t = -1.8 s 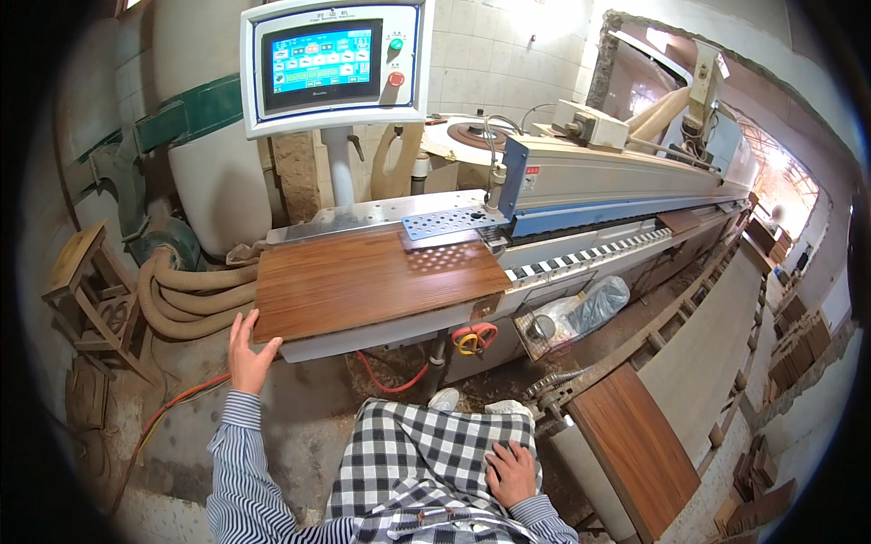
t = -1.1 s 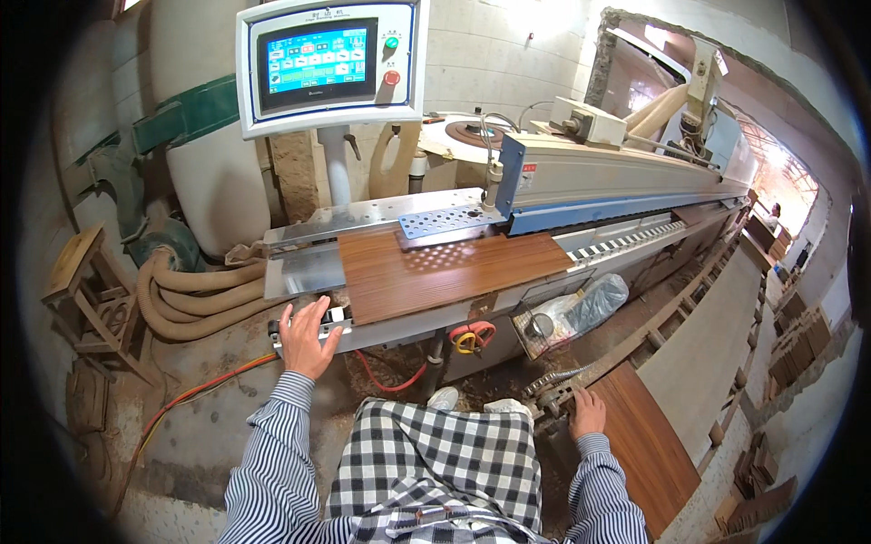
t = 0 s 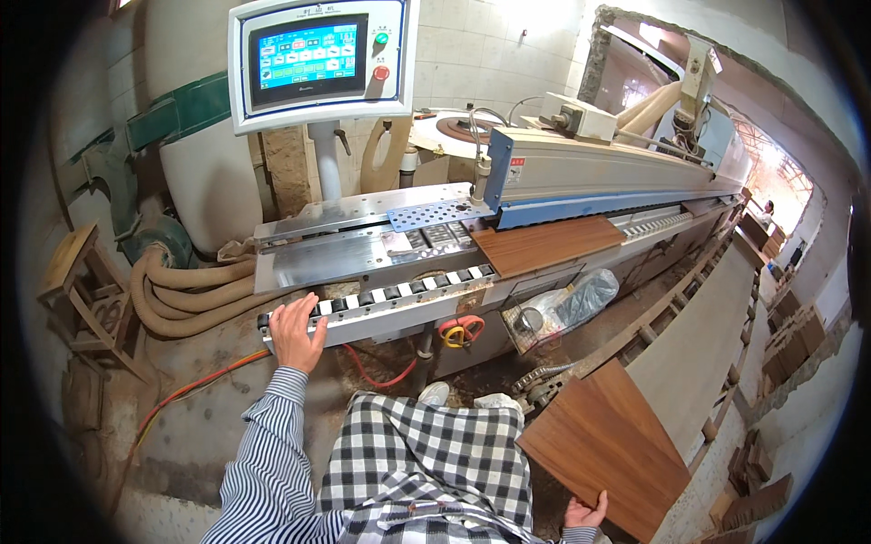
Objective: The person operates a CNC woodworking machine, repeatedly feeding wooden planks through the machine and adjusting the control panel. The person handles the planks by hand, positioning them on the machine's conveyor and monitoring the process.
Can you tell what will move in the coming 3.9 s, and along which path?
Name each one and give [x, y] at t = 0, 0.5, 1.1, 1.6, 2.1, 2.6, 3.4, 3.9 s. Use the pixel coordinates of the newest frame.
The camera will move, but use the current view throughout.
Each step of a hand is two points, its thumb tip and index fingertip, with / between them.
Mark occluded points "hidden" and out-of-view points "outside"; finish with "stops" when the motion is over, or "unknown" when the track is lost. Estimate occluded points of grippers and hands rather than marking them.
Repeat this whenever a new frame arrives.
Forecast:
brown wood-grain plank: [607, 446] [573, 397] [349, 318] [332, 270] [348, 267] [358, 269] [398, 258] [629, 215]
left hand: [324, 322]/[313, 299] [351, 365]/[335, 325] [305, 389]/[274, 355] [291, 328]/[267, 303] [272, 333]/[251, 308] [266, 334]/[248, 310] [309, 325]/[284, 296] [329, 319]/[316, 293]
right hand: [606, 490]/[598, 486] [592, 463]/[591, 452] [414, 349]/[407, 350] [479, 444]/[485, 423] [486, 458]/[488, 444] [487, 458]/[488, 444] [506, 445]/[507, 431] [561, 420]/[560, 400]

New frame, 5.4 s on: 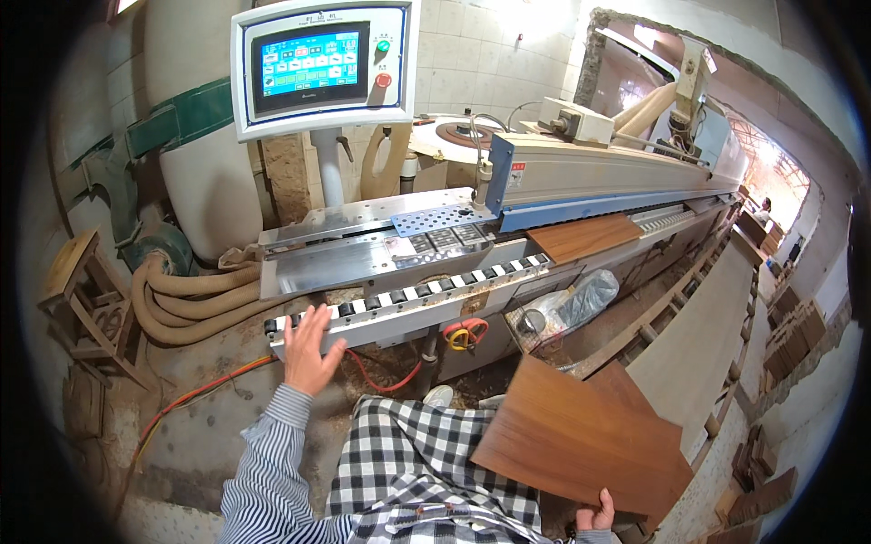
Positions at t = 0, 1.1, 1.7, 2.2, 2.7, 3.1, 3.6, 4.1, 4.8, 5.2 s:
brown wood-grain plank: [578, 435] [349, 276] [361, 277] [366, 280] [385, 274] [432, 271] [625, 231] stops
brown wood-grain plank: [637, 408] [637, 408] [637, 408] [637, 408] [637, 408] [637, 408] [647, 425] [649, 435] [613, 455] [556, 401]
left hand: [348, 345]/[332, 313] [300, 333]/[274, 308] [268, 341]/[250, 316] [266, 341]/[248, 316] [285, 336]/[262, 305] [333, 324]/[316, 296] [332, 325]/[323, 301] [325, 321]/[319, 300] [323, 323]/[317, 300] [376, 403]/[359, 350]
right hand: [604, 492]/[595, 480] [476, 427]/[473, 411] [486, 466]/[485, 456] [485, 467]/[484, 456] [485, 466]/[484, 454] [544, 421]/[548, 404] [555, 444]/[557, 423] [601, 473]/[589, 478] [596, 505]/[596, 493] [581, 463]/[582, 451]

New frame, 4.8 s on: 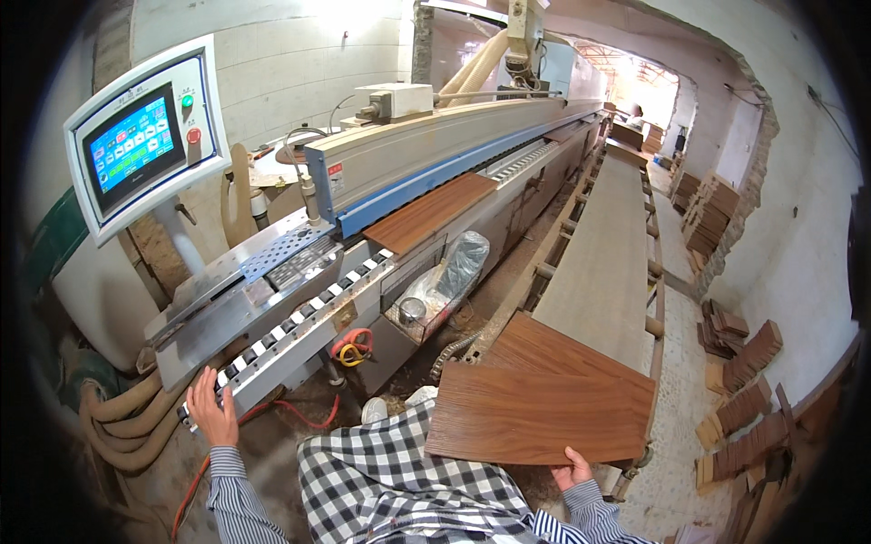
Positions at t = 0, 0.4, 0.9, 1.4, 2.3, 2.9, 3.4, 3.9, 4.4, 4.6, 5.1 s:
brown wood-grain plank: [540, 412] [457, 383] [233, 376] [213, 338] [246, 341] [249, 333] [268, 309] [320, 255] stops
brown wood-grain plank: [565, 356] [565, 356] [565, 356] [565, 356] [565, 356] [573, 376] [576, 379] [547, 363] [309, 370] [267, 375] [246, 332]
left hand: [225, 392]/[211, 373] [292, 449]/[255, 407] [239, 466]/[202, 444] [208, 414]/[180, 398] [184, 429]/[166, 411] [185, 427]/[166, 409] [227, 395]/[201, 376] [279, 390]/[252, 364] [279, 475]/[231, 442] [235, 481]/[194, 456] [202, 421]/[170, 402]
right hand: [569, 450]/[565, 439] [525, 424]/[519, 412] [325, 376]/[320, 376] [420, 446]/[415, 427] [525, 411]/[518, 409] [587, 399]/[570, 399] [607, 405]/[596, 407] [596, 406]/[593, 398] [382, 393]/[378, 385] [311, 390]/[308, 387] [394, 383]/[382, 375]

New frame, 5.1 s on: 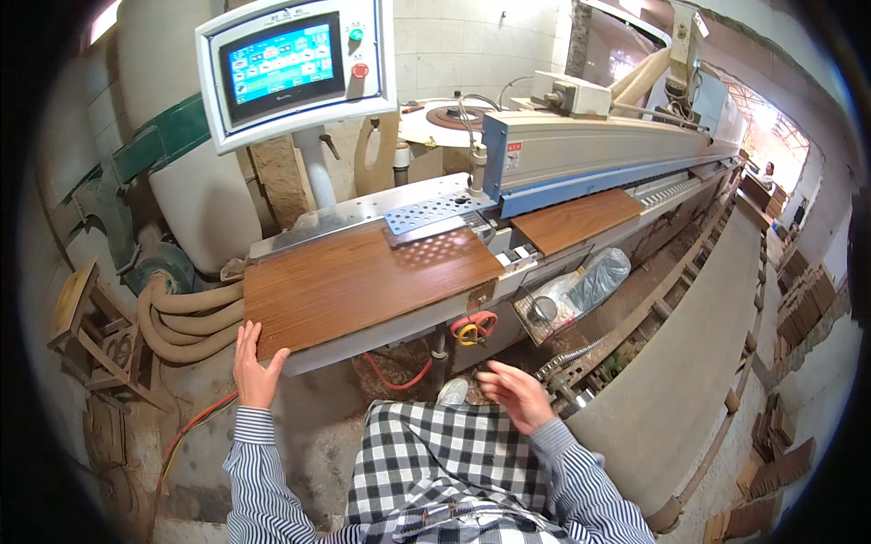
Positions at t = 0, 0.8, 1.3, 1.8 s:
brown wood-grain plank: [367, 283] [339, 273] [350, 281] [354, 291]
left hand: [282, 356]/[254, 327] [241, 345]/[230, 321] [254, 347]/[238, 323] [239, 366]/[227, 341]
right hand: [503, 377]/[491, 364] [526, 416]/[516, 419] [509, 421]/[502, 423] [520, 427]/[525, 425]

